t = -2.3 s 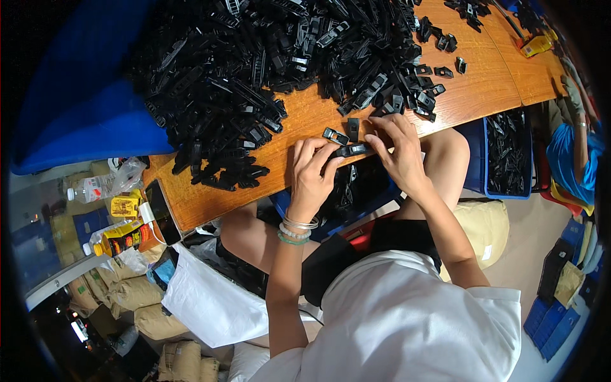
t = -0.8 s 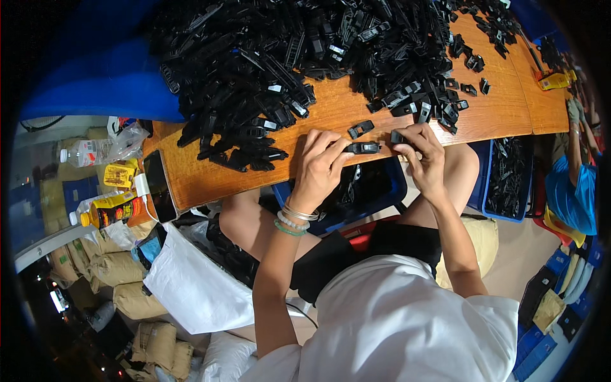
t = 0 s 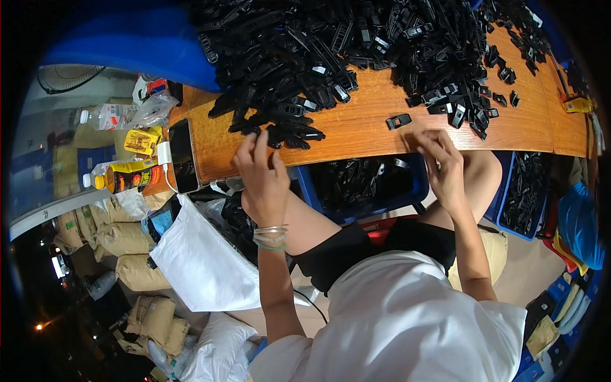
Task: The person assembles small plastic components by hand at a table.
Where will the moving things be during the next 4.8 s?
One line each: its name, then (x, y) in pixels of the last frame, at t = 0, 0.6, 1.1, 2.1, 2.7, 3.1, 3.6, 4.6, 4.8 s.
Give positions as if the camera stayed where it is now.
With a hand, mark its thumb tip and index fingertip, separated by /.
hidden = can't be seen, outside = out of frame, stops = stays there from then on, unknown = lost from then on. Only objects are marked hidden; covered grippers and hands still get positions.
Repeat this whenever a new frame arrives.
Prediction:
small black buckle clip: (398, 121) (408, 121) (391, 134) hidden hidden hidden hidden hidden hidden
long black plastic buckle base: (290, 142) (317, 142) (308, 142) hidden hidden hidden hidden hidden hidden
long black plastic buckle base: hidden (345, 128) (345, 128) (345, 128) (365, 132) (378, 143) (375, 143) (372, 144) (368, 146)
small black buckle clip: hidden hidden hidden hidden hidden (419, 127) (420, 126) (388, 144) (378, 145)
left hand: (279, 151)/(271, 135) (339, 152)/(330, 142) (334, 156)/(321, 145) (345, 150)/(336, 133) (360, 143)/(357, 131) (372, 151)/(371, 136) (362, 150)/(361, 137) (360, 149)/(361, 137) (366, 153)/(366, 139)
right hand: (419, 154)/(415, 135) (416, 116)/(400, 108) (392, 145)/(397, 126) (405, 166)/(397, 151) (410, 130)/(412, 113) (410, 135)/(420, 111) (412, 141)/(421, 117) (396, 154)/(393, 136) (386, 156)/(382, 140)

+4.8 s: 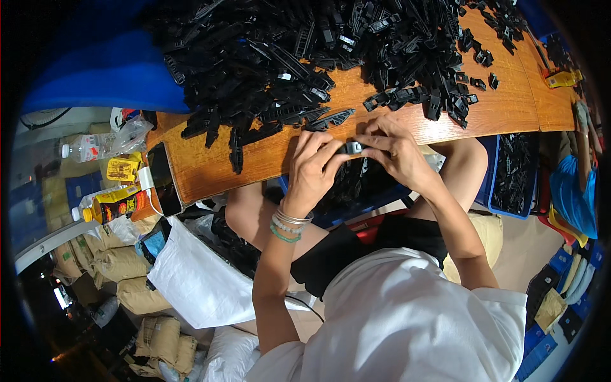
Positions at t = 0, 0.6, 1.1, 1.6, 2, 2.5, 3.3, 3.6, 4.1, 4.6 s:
long black plastic buckle base: (331, 119) (345, 143) (342, 143) (345, 144) (343, 143) hidden hidden hidden hidden hidden
small black buckle clip: (374, 101) (366, 96) (367, 89) (364, 103) (362, 140) hidden hidden hidden hidden hidden
long black plastic buckle base: hidden hidden hidden hidden (312, 114) (312, 114) (343, 120) (346, 127) (377, 129) (364, 145)
small black buckle clip: hidden hidden hidden hidden hidden hidden hidden (413, 105) (390, 136) (379, 146)
left hand: (343, 157)/(340, 142) (342, 148)/(341, 133) (337, 151)/(331, 139) (337, 151)/(333, 139) (335, 151)/(331, 139) (355, 164)/(346, 142) (348, 133)/(335, 129) (342, 131)/(339, 116) (366, 133)/(366, 119) (343, 134)/(351, 122)
right hand: (363, 157)/(357, 142) (377, 110)/(375, 98) (366, 106)/(367, 95) (372, 119)/(372, 106) (367, 151)/(361, 133) (367, 162)/(356, 148) (394, 114)/(394, 93) (406, 109)/(408, 91) (393, 148)/(396, 132) (386, 157)/(386, 140)

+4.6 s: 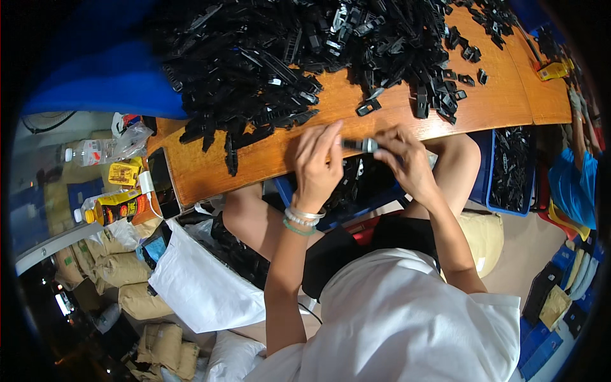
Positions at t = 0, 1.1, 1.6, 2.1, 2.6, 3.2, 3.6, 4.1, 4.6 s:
long black plastic buckle base: (304, 117) (342, 139) hidden hidden hidden hidden hidden hidden hidden
small black buckle clip: (368, 107) (361, 135) hidden hidden hidden hidden hidden hidden hidden
small black buckle clip: hidden (373, 94) (373, 94) (375, 100) (352, 121) hidden hidden hidden hidden
long black plastic buckle base: (253, 137) (253, 137) (253, 137) (253, 137) (253, 137) (263, 138) (296, 133) (300, 134) hidden
small black buckle clip: hidden hidden hidden hidden hidden hidden (382, 108) (320, 132) hidden
small black buckle clip: hidden hidden hidden hidden hidden hidden (399, 109) (385, 108) (383, 109)
left hand: (333, 134)/(340, 122) (332, 146)/(330, 136) (304, 122)/(303, 100) (340, 154)/(343, 145) (319, 137)/(321, 127) (270, 143)/(266, 136) (311, 143)/(299, 130) (293, 145)/(288, 131) (275, 129)/(275, 110)
right hand: (377, 155)/(377, 139) (374, 140)/(368, 125) (368, 130)/(364, 114) (375, 105)/(372, 93) (358, 129)/(352, 113) (422, 111)/(429, 100) (392, 114)/(393, 97) (325, 141)/(321, 127) (377, 125)/(372, 109)

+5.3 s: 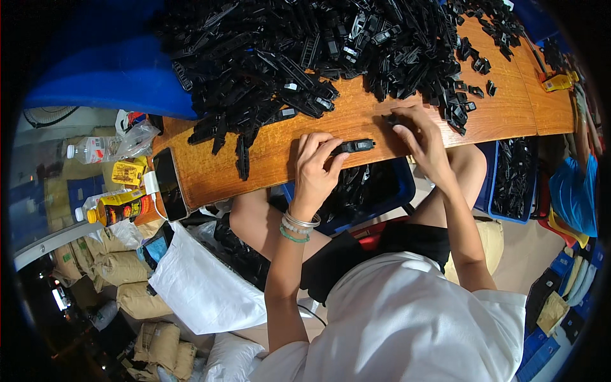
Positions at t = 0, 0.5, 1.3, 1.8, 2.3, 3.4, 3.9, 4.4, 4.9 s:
long black plastic buckle base: (353, 146) (354, 146) (346, 166) hidden hidden hidden hidden hidden hidden
small black buckle clip: (393, 119) (372, 143) (356, 162) hidden hidden hidden hidden hidden hidden
long black plastic buckle base: (243, 159) (243, 159) (243, 159) (294, 151) (332, 139) (339, 162) hidden hidden hidden
small black buckle clip: hidden hidden hidden (452, 121) (386, 126) (351, 158) hidden hidden hidden
long black plastic buckle base: hidden hidden hidden (285, 134) (285, 134) (285, 134) (328, 141) (357, 145) (349, 147)
small black buckle clip: hidden hidden hidden hidden (431, 108) (431, 108) (431, 114) (376, 143) (360, 144)
left hand: (344, 154)/(340, 141) (342, 154)/(341, 140) (352, 173)/(341, 145) (284, 163)/(275, 154) (324, 150)/(318, 142) (340, 162)/(337, 149) (329, 149)/(320, 142) (352, 153)/(349, 139) (353, 154)/(348, 140)
right hand: (396, 128)/(393, 113) (378, 153)/(372, 135) (378, 165)/(357, 154) (440, 124)/(449, 110) (385, 135)/(388, 120) (365, 162)/(356, 150) (427, 121)/(432, 109) (382, 151)/(379, 135) (369, 153)/(363, 137)

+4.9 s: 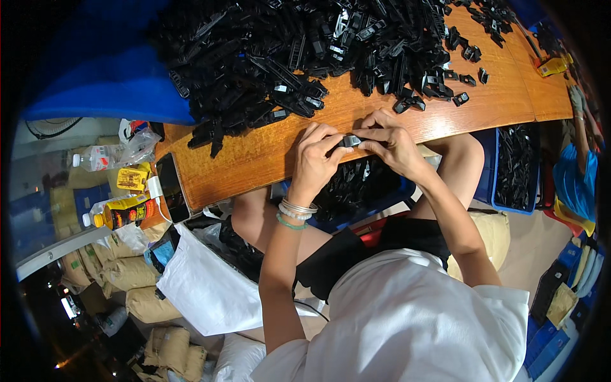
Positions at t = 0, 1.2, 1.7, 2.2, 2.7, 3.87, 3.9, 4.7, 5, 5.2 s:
long black plastic buckle base: hidden (350, 134) (349, 148) hidden hidden hidden hidden hidden hidden hidden
small black buckle clip: (417, 103) (370, 137) (360, 146) hidden hidden hidden hidden hidden hidden hidden
long black plastic buckle base: hidden (268, 115) (268, 115) (320, 133) (350, 128) hidden hidden hidden hidden hidden
small black buckle clip: (402, 105) (402, 105) (402, 105) (401, 104) (387, 119) hidden hidden hidden hidden hidden
long black plastic buckle base: hidden (272, 121) (272, 121) (272, 121) (272, 121) (319, 131) (322, 131) (342, 139) hidden hidden
small black buckle clip: hidden hidden hidden hidden (404, 101) (407, 102) (404, 104) (354, 136) hidden hidden
long black plastic buckle base: hidden hidden hidden hidden hidden hidden hidden (305, 105) (305, 101) (332, 115)
left hand: (348, 151)/(342, 138) (340, 141)/(334, 126) (335, 142)/(331, 126) (316, 137)/(308, 132) (344, 134)/(346, 116) (336, 139)/(329, 134) (342, 141)/(334, 136) (341, 147)/(338, 137) (310, 116)/(304, 100) (332, 127)/(327, 111)
right hand: (363, 148)/(356, 133) (373, 147)/(369, 129) (372, 154)/(366, 139) (409, 114)/(409, 104) (386, 127)/(387, 112) (414, 109)/(413, 95) (412, 110)/(411, 97) (364, 143)/(357, 128) (426, 137)/(421, 120) (466, 113)/(462, 91)

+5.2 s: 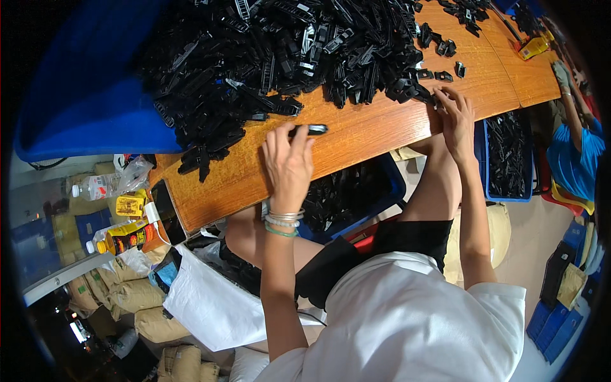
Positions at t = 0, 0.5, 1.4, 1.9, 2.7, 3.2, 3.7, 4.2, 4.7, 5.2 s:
long black plastic buckle base: (307, 130) (333, 142) hidden hidden hidden hidden hidden hidden hidden hidden
small black buckle clip: (438, 99) (381, 127) hidden hidden hidden hidden hidden hidden hidden hidden
long black plastic buckle base: hidden (283, 105) (283, 108) (313, 147) (331, 149) hidden hidden hidden hidden hidden
small black buckle clip: hidden hidden hidden (404, 110) (347, 145) hidden hidden hidden hidden hidden
long black plastic buckle base: hidden hidden hidden (286, 103) (286, 103) (289, 102) (319, 137) (333, 146) (329, 147) (333, 153)
small black buckle clip: hidden hidden hidden hidden (405, 95) (405, 95) (407, 101) (400, 109) (341, 144) (343, 150)
left hand: (310, 141)/(303, 127) (322, 148)/(317, 136) (291, 119)/(291, 103) (332, 154)/(328, 151) (321, 156)/(321, 144) (317, 130)/(308, 109) (333, 154)/(331, 143) (323, 153)/(319, 142) (325, 154)/(326, 144) (329, 157)/(327, 144)
right hand: (446, 108)/(438, 87) (387, 132)/(379, 118) (414, 110)/(410, 93) (405, 116)/(406, 103) (358, 151)/(353, 137) (366, 157)/(351, 151) (409, 106)/(409, 92) (403, 123)/(403, 107) (356, 152)/(350, 138) (360, 158)/(346, 145)

